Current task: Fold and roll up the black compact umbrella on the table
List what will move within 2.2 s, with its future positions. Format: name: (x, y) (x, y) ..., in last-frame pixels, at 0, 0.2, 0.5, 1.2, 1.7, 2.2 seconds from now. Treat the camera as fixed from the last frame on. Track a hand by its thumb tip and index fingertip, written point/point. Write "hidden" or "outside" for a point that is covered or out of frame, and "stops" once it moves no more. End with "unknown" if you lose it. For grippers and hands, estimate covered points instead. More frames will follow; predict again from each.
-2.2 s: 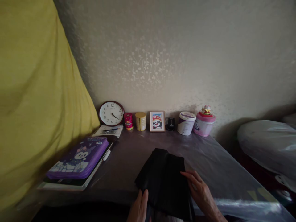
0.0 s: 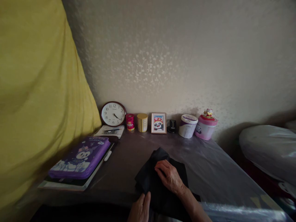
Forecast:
right hand: (157, 168)/(153, 169) (156, 170)/(153, 168) (160, 157)/(156, 154) (156, 174)/(152, 172) (154, 177)/(149, 174) (184, 170)/(178, 166)

